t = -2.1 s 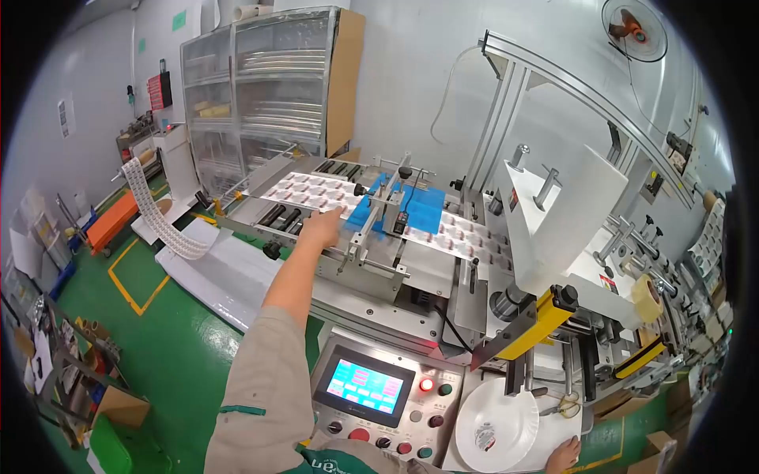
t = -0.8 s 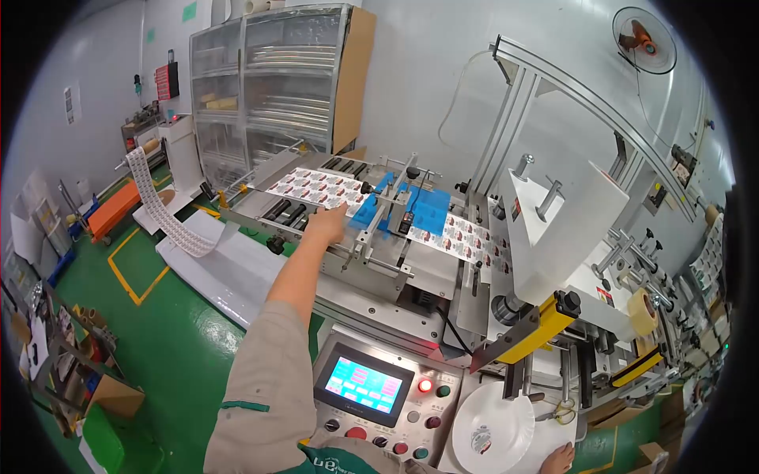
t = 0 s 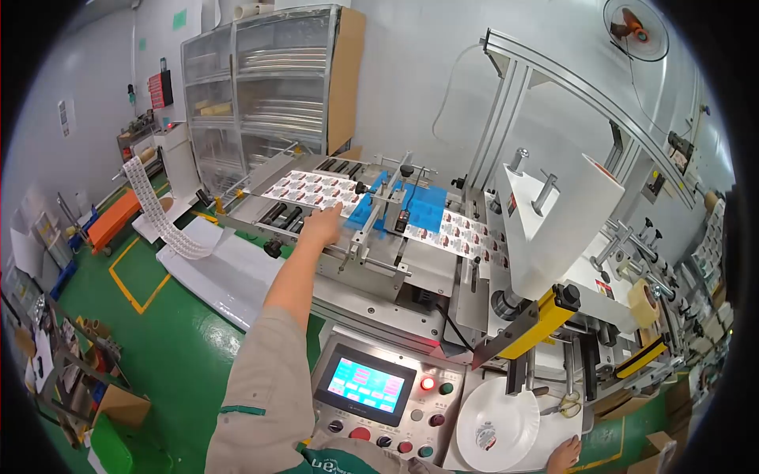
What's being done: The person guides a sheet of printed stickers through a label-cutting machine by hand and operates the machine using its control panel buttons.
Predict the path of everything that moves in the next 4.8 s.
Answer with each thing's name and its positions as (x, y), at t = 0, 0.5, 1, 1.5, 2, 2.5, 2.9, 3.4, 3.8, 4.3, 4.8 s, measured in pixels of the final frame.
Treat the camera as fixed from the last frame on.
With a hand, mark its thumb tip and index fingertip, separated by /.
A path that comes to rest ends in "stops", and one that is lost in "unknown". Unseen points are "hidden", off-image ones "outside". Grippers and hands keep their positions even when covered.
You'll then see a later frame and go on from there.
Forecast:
left hand: (332, 230)/(339, 205) (333, 229)/(339, 204) (332, 227)/(339, 204) (334, 230)/(339, 204) (332, 229)/(339, 204) (332, 227)/(339, 204) (330, 203)/(329, 183) (351, 427)/(387, 412) unknown

